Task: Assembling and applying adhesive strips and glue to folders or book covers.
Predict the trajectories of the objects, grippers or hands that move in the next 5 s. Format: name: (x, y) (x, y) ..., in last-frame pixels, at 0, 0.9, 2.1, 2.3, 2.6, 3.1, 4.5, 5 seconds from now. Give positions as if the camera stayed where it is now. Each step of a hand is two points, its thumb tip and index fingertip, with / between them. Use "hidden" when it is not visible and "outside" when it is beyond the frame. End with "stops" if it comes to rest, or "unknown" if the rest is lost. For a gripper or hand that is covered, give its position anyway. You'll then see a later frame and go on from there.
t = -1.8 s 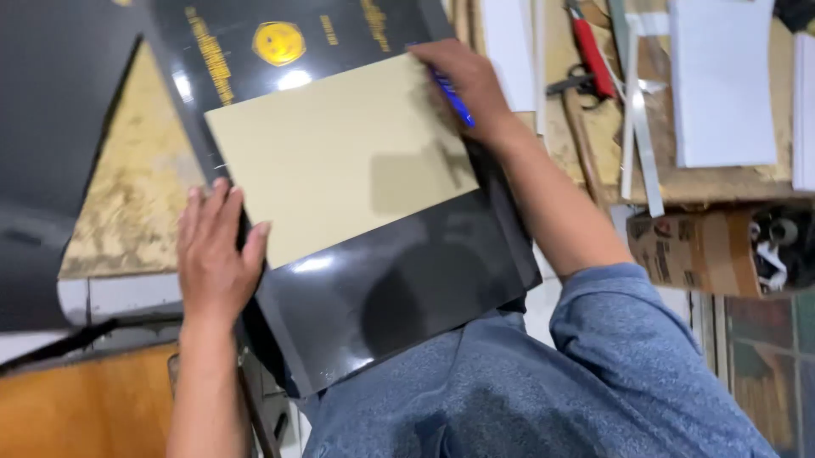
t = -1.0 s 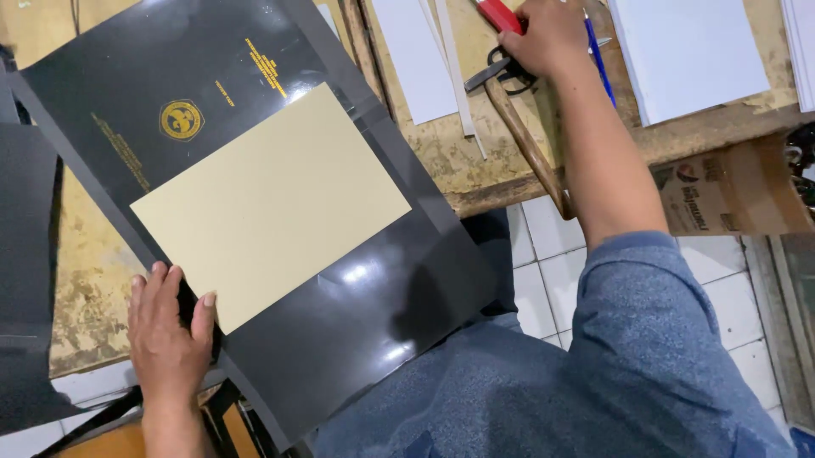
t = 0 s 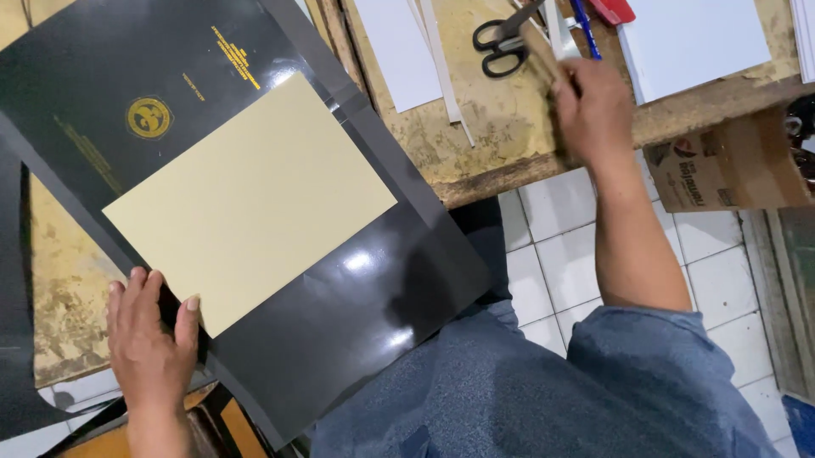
black cover with gold emblem: (242, 195) (251, 209) (263, 191) (263, 183) (254, 184) (269, 196) (256, 189) (258, 192)
blue pen: (585, 28) (585, 28) (585, 28) (585, 28) (585, 28) (585, 28) (585, 28) (601, 13)
wooden-handled hammer: (545, 57) (700, 93) stops
black scissors: (506, 43) (524, 47) stops
steel ruler: (560, 28) (560, 28) (560, 28) (560, 28) (560, 28) (560, 28) (560, 28) (579, 8)
long white stick: (557, 63) (557, 63) (557, 63) (557, 63) (557, 63) (557, 63) (557, 63) (566, 4)
narrow white paper sheet: (402, 53) (429, 34) (492, 62) (492, 62) (492, 62) (426, 28) (445, 51) (445, 51)
left hand: (192, 303)/(156, 278) (199, 308)/(163, 285) (207, 290)/(175, 263) (205, 289)/(174, 262) (208, 286)/(177, 259) (213, 292)/(180, 270) (206, 292)/(172, 269) (207, 295)/(173, 273)
right hand: (560, 84)/(564, 67) (413, 83)/(413, 35) (454, 330)/(388, 258) (450, 362)/(378, 281) (476, 290)/(408, 233) (404, 64)/(429, 14) (634, 31)/(645, 8) (608, 28)/(626, 7)

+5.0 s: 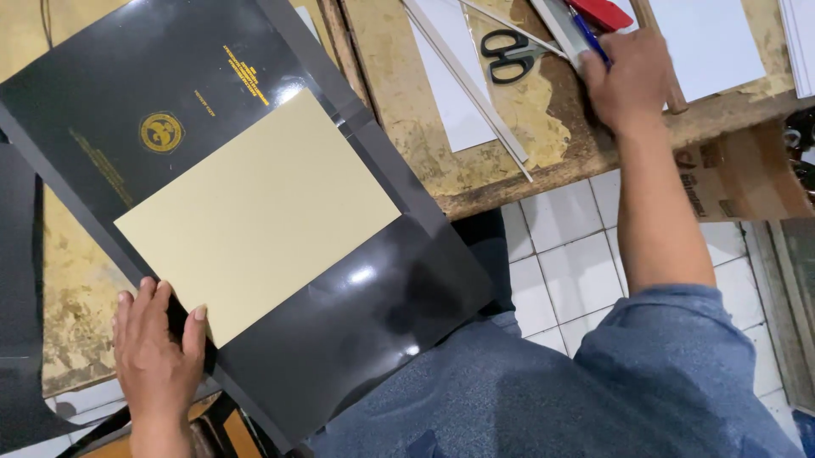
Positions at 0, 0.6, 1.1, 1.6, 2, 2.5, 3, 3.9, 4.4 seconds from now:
black cover with gold emblem: (252, 207) (248, 211) (249, 224) (255, 214) stops
blue pen: (590, 38) (485, 49) (494, 81) stops
steel ruler: (568, 32) (477, 28) (498, 131) stops
long white stick: (555, 28) (453, 47) (470, 83) stops
small blue-handled pin: hidden hidden hidden (202, 160) (126, 282) (138, 265) (140, 264) (129, 272) (131, 272)
right hand: (596, 51)/(612, 31) (488, 87)/(489, 66) outside (210, 155)/(194, 154) (136, 278)/(122, 281) (141, 260)/(137, 262) (145, 261)/(140, 263) (135, 264)/(132, 268) (136, 264)/(135, 267)

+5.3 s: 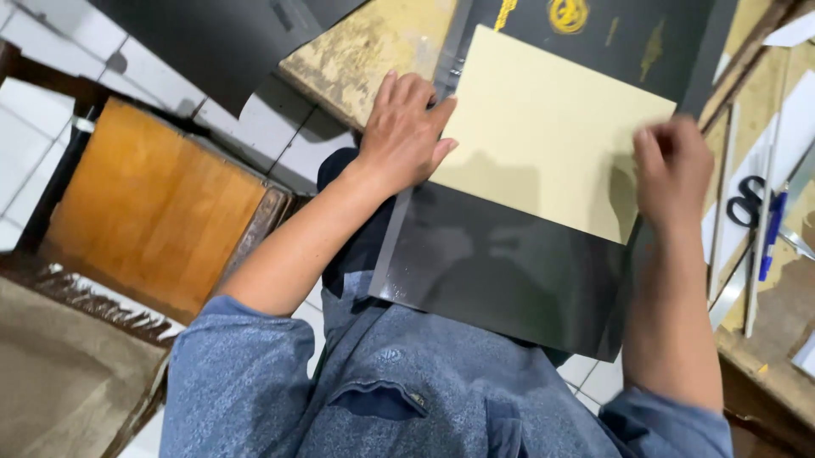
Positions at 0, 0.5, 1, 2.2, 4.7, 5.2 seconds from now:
cream cardboard sheet: (550, 134) (552, 134) (563, 132) (804, 221) (752, 179) (759, 195)
black cover with gold emblem: (554, 134) (554, 134) (554, 134) (593, 88) outside outside
black cover with gold emblem: (223, 38) (223, 38) (223, 38) (223, 38) (554, 101) (691, 108)
small blue-handled pin: (578, 175) (639, 234) (649, 193) hidden (755, 301) (765, 285)
left hand: (451, 138)/(447, 100) (450, 141)/(448, 100) (447, 140)/(446, 101) outside outside (627, 97)/(655, 41)
right hand: (642, 136)/(646, 135) (648, 236)/(646, 234) (657, 206)/(660, 198) (786, 159)/(798, 152) (760, 305)/(758, 303) (791, 293)/(790, 291)

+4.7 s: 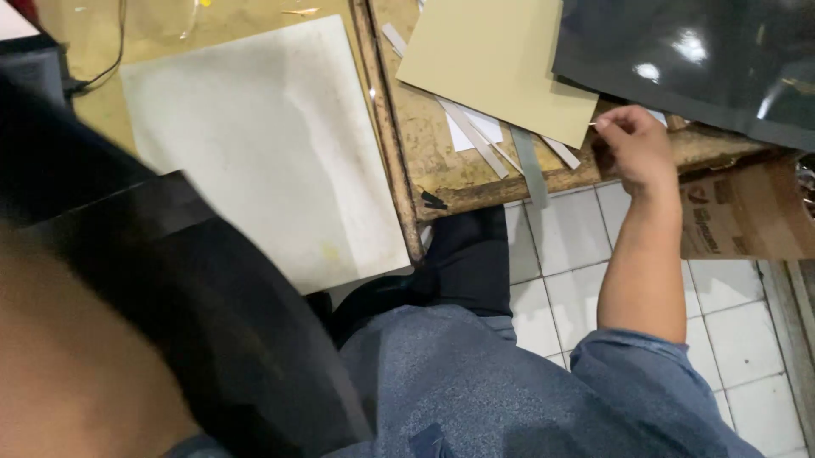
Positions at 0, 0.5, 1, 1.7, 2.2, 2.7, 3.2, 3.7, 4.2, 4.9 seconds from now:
cream cardboard sheet: (490, 53) (508, 56) (441, 85) (496, 49) (448, 70) (481, 61) (456, 79) (341, 160) (329, 179) (313, 165)
black cover with gold emblem: (178, 267) (248, 191) (305, 202) (328, 178) (205, 233) (248, 239) (340, 187) (316, 201) (325, 201) (323, 192)
small blue-handled pin: (597, 123) (576, 116) (551, 107) (554, 86) (557, 69) (572, 77) (588, 86) (425, 151) (380, 167) (355, 149)
left hand: (13, 36)/(21, 47) (299, 146)/(267, 106) (358, 214)/(316, 174) (324, 370)/(320, 366) (176, 375)/(165, 372) (15, 335)/outside (326, 231)/(286, 182) (239, 257)/(220, 239) (266, 251)/(218, 223) (244, 223)/(205, 200)
right hand: (603, 124)/(602, 122) (609, 95)/(607, 94) (556, 110)/(563, 104) (621, 89)/(597, 75) (567, 71)/(569, 66) (621, 77)/(596, 54) (586, 97)/(583, 80) (432, 152)/(429, 144) (385, 171)/(378, 163) (361, 153)/(354, 148)

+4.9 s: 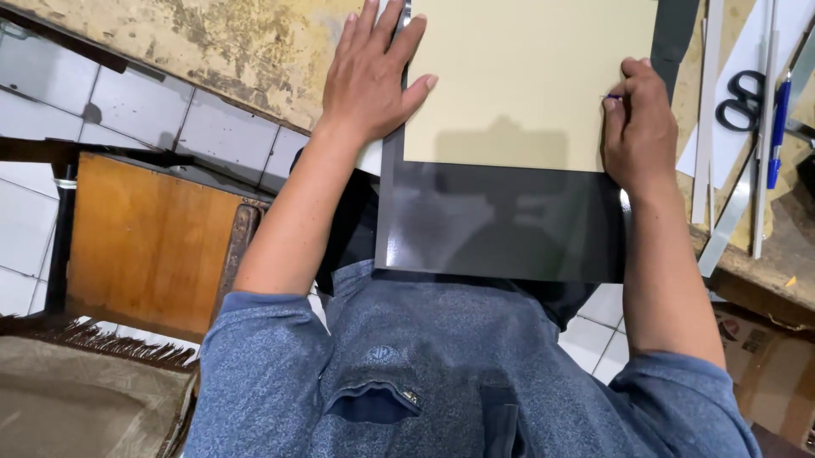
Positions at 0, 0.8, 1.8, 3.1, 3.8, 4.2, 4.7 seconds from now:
cream cardboard sheet: (525, 74) (532, 58) stops
black cover with gold emblem: (522, 108) (527, 91) stops
small blue-handled pin: (613, 97) (584, 96) (585, 90) (618, 98) stops
left hand: (432, 77)/(421, 21) (435, 84)/(425, 38) (426, 100)/(423, 53) (422, 100)/(422, 53) stops
right hand: (612, 105)/(617, 95) (583, 101)/(589, 89) (582, 95)/(588, 83) (613, 107)/(621, 93) stops

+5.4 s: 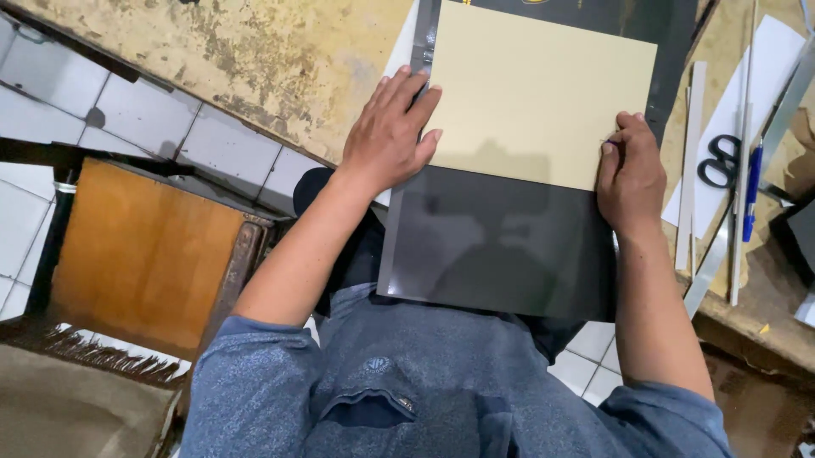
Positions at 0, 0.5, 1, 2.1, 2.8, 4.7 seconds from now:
cream cardboard sheet: (537, 97) (540, 95) (540, 95) (530, 93) (530, 93) (766, 125)
black cover with gold emblem: (528, 127) (528, 127) (528, 127) (528, 127) (528, 127) (462, 59)
left hand: (436, 130)/(435, 89) (437, 129)/(436, 90) (438, 130)/(436, 90) (436, 135)/(433, 94) (436, 135)/(432, 94) (188, 114)/(226, 93)
right hand: (611, 149)/(614, 137) (612, 150)/(617, 138) (613, 148)/(619, 138) (443, 49)/(445, 48) (444, 48)/(447, 48) (765, 176)/(761, 173)

